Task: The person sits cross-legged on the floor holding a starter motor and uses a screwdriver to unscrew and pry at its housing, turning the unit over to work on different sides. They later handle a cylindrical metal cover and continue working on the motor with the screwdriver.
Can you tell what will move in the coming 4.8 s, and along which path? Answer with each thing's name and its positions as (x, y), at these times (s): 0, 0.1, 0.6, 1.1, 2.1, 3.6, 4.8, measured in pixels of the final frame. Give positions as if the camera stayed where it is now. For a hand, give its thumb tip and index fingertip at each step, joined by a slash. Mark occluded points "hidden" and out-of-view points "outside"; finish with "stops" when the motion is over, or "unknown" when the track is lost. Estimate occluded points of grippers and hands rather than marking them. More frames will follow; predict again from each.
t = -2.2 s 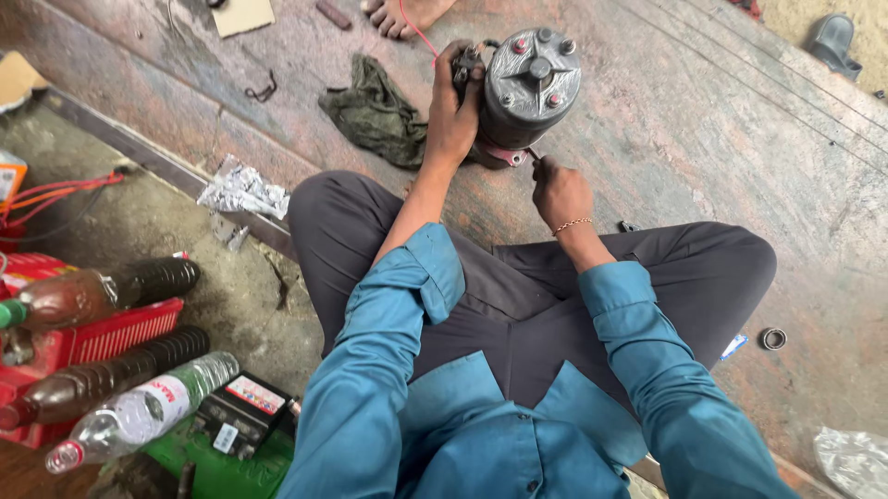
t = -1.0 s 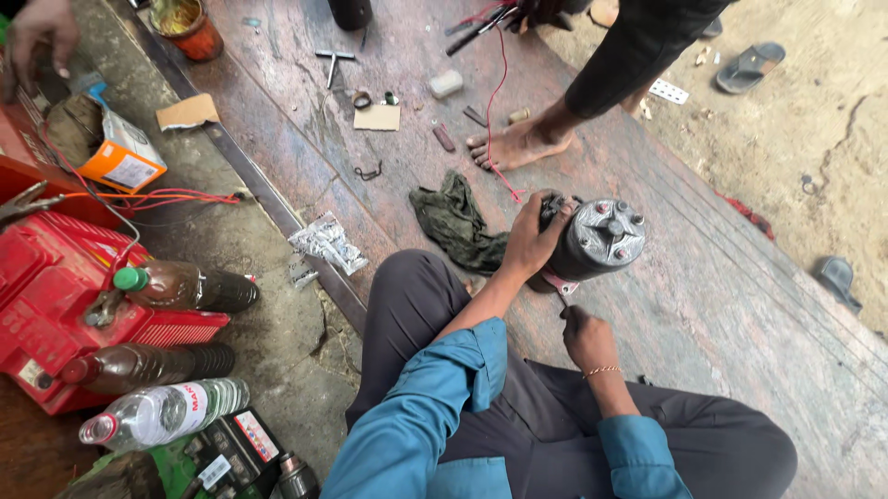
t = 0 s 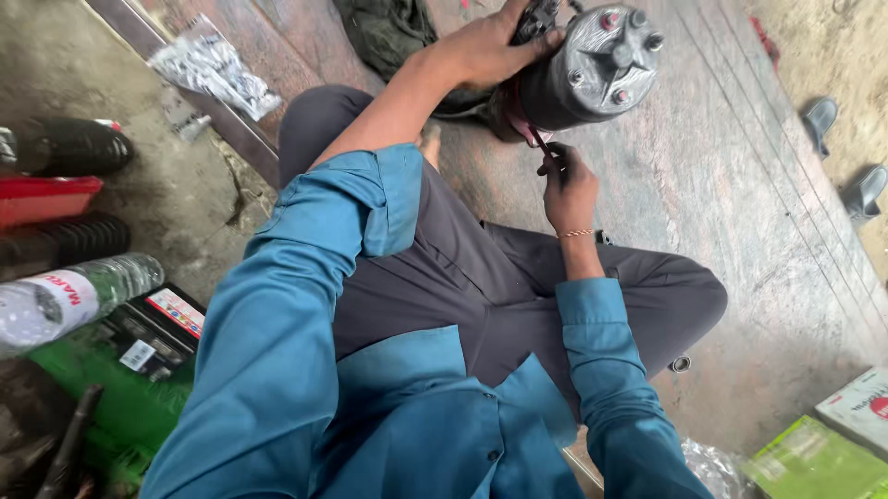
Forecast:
black and silver starter motor: (580, 75) (581, 72) (579, 76) (582, 73) (580, 71) (581, 68) (564, 59)
thin flat screwdriver tool: (544, 147) (540, 144) (536, 146) (526, 139) (531, 148) (531, 148) (524, 148)
right hand: (552, 163)/(553, 152) (546, 155)/(551, 157) (537, 149)/(545, 157) (533, 147)/(540, 155) (536, 159)/(545, 171) (532, 154)/(532, 165) (523, 150)/(531, 152)

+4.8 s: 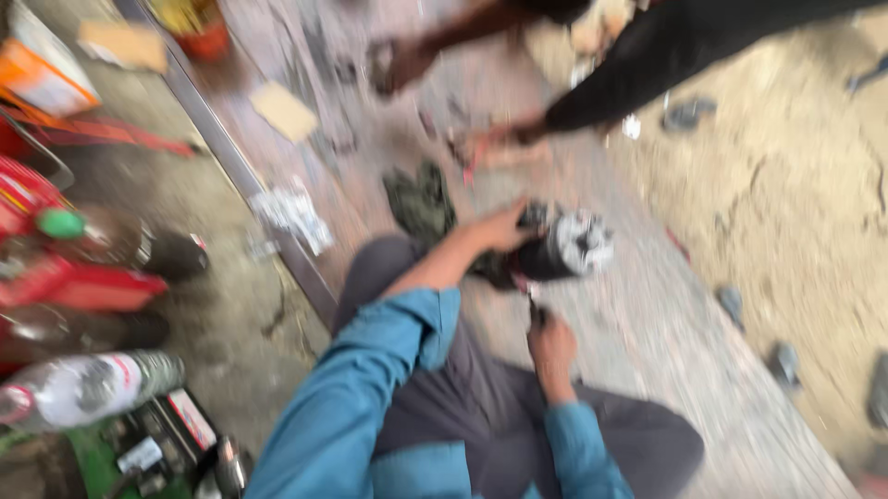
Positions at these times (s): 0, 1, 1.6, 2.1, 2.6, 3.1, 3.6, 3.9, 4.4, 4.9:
thin flat screwdriver tool: (534, 305) (556, 301) (592, 316) (595, 320) (615, 279) (605, 297) (598, 310) (591, 303) (550, 314) (549, 291)
dark green rag: (419, 202) (419, 202) (433, 209) (434, 237) (437, 231) (461, 170) (429, 212) stops
left hand: (557, 230)/(540, 186) (537, 236)/(530, 180) (473, 269)/(468, 258) (485, 266)/(486, 252) (494, 258)/(493, 245) (464, 192)/(444, 156) (571, 225)/(545, 200) (599, 255)/(553, 200) (591, 208)/(589, 181) (607, 246)/(610, 217)
right hand: (535, 306)/(539, 309) (553, 301)/(546, 307) (583, 305)/(565, 306) (584, 308)/(572, 304) (585, 295)/(604, 267) (603, 310)/(618, 285) (596, 313)/(583, 309) (588, 309)/(576, 307) (553, 322)/(545, 326) (549, 299)/(546, 301)

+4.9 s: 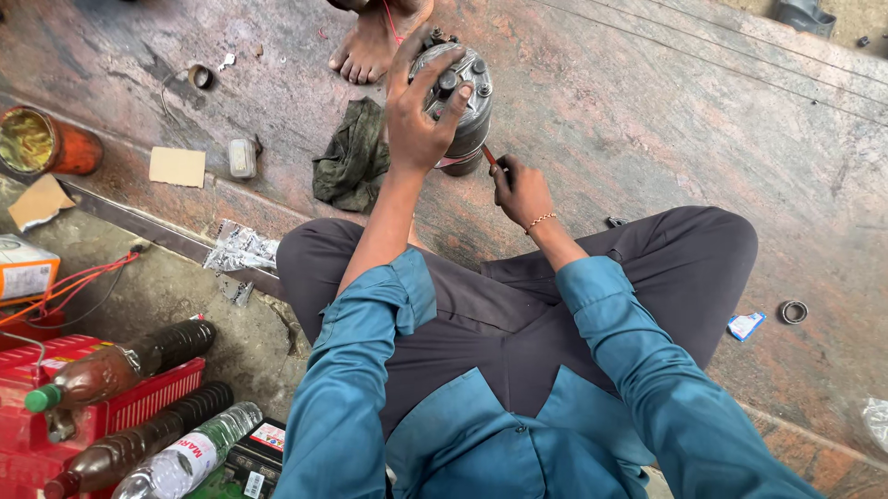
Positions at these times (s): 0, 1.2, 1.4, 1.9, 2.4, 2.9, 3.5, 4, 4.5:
black and silver starter motor: (455, 108) (450, 111) (448, 109) (452, 111) (429, 121) (430, 116) (438, 119) (436, 115) (434, 109)
thin flat screwdriver tool: (491, 159) (472, 179) (474, 176) (485, 165) (471, 176) (466, 170) (468, 176) (469, 173) (471, 164)
left hand: (470, 91)/(458, 52) (481, 115)/(427, 55) (480, 113)/(427, 54) (480, 123)/(435, 62) (452, 133)/(442, 79) (459, 118)/(442, 72) (468, 107)/(439, 69) (466, 106)/(438, 68) (455, 99)/(429, 64)
right hand: (494, 169)/(497, 171) (471, 195)/(478, 158) (470, 191)/(477, 164) (479, 170)/(486, 145) (476, 184)/(479, 183) (467, 176)/(471, 176) (473, 180)/(477, 178) (472, 178)/(478, 177) (475, 170)/(475, 168)

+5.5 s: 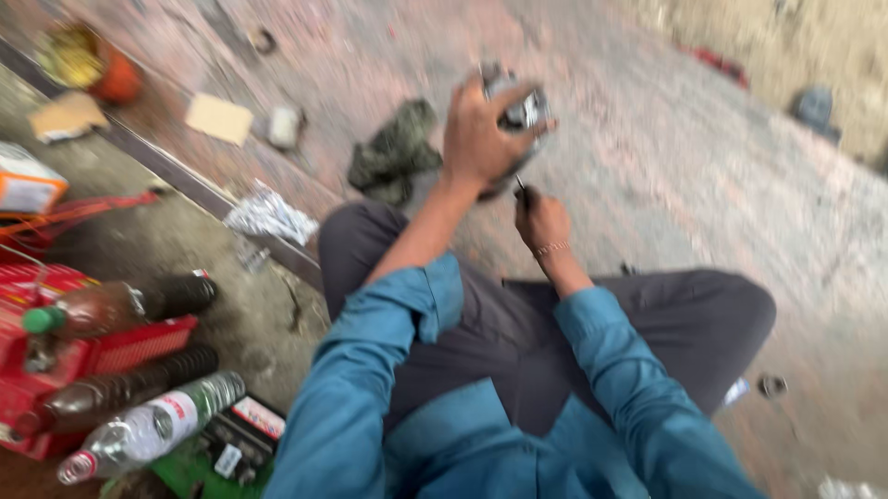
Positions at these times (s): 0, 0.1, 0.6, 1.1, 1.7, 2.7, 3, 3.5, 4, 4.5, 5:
black and silver starter motor: (511, 128) (515, 133) (512, 134) (509, 136) (510, 136) (511, 141) (512, 140) (512, 141) (513, 144) (517, 149) (518, 152)
thin flat screwdriver tool: (522, 186) (514, 193) (509, 207) (509, 206) (514, 196) (511, 207) (515, 195) (504, 209) (491, 208) (548, 192) (538, 195)
left hand: (552, 125)/(532, 84) (553, 127)/(534, 88) (554, 123)/(533, 85) (554, 121)/(528, 80) (556, 122)/(512, 79) (554, 121)/(517, 75) (553, 121)/(517, 78) (553, 122)/(517, 80) (552, 122)/(515, 82) (547, 109)/(520, 77) (548, 149)/(548, 106)
right hand: (519, 195)/(522, 193) (517, 199)/(522, 201) (510, 209)/(513, 206) (507, 212)/(511, 214) (512, 204)/(514, 205) (512, 209)/(517, 210) (514, 205)/(518, 204) (508, 213)/(508, 207) (504, 216)/(504, 207) (547, 202)/(546, 203) (541, 207)/(535, 211)

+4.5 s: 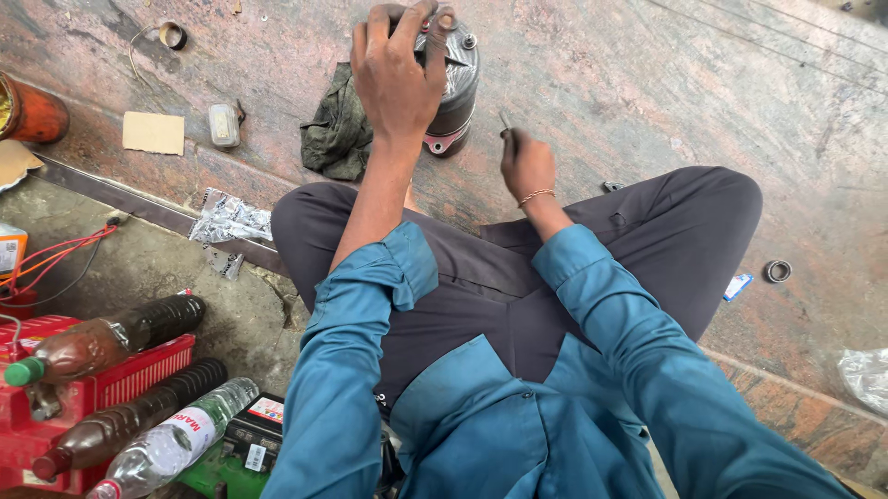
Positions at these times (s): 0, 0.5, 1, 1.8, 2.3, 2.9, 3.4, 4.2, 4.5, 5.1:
thin flat screwdriver tool: (505, 123) (496, 130) (481, 127) (482, 115) (478, 139) (482, 125) (480, 131) (461, 164) (474, 134) (473, 137)
left hand: (463, 29)/(429, 0) (480, 75)/(467, 26) (468, 76)/(472, 48) (474, 66)/(479, 44) (480, 59)/(479, 44) (481, 53)/(478, 42) (475, 59)/(472, 46) (469, 55)/(469, 45) (473, 46)/(466, 31) (473, 49)/(467, 30)
right hand: (506, 134)/(506, 136) (501, 141)/(497, 147) (488, 139)/(486, 133) (493, 131)/(489, 131) (488, 147)/(481, 144) (496, 142)/(490, 140) (492, 148)/(485, 142) (473, 175)/(474, 173) (478, 148)/(479, 145) (484, 154)/(481, 150)

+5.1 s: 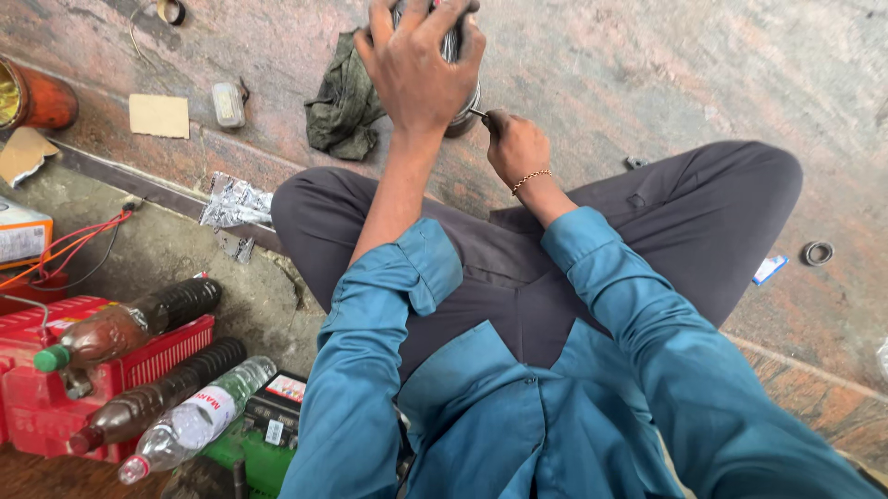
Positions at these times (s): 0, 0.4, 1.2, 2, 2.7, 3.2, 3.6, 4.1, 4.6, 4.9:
black and silver starter motor: (444, 67) (452, 82) (455, 75) (455, 73) (448, 69) (454, 70) (458, 60) (450, 56) (426, 59) (422, 62)
thin flat screwdriver tool: (479, 114) (487, 124) (486, 124) (493, 114) (477, 115) (483, 118) (493, 91) (482, 100) (474, 128) (473, 106)
left hand: (469, 22)/(462, 0) (455, 61)/(471, 46) (464, 48)/(476, 42) (472, 51)/(475, 44) (468, 43)/(470, 37) (469, 40)/(475, 36) (486, 61)/(473, 7) (459, 53)/(463, 36) (452, 35)/(450, 28) (450, 33)/(449, 28)
right hand: (490, 132)/(487, 128) (492, 126)/(489, 120) (494, 124)/(492, 125) (507, 124)/(502, 121) (493, 127)/(491, 125) (497, 127)/(494, 125) (509, 110)/(503, 107) (490, 117)/(497, 126) (484, 143)/(492, 143) (487, 119)/(484, 112)

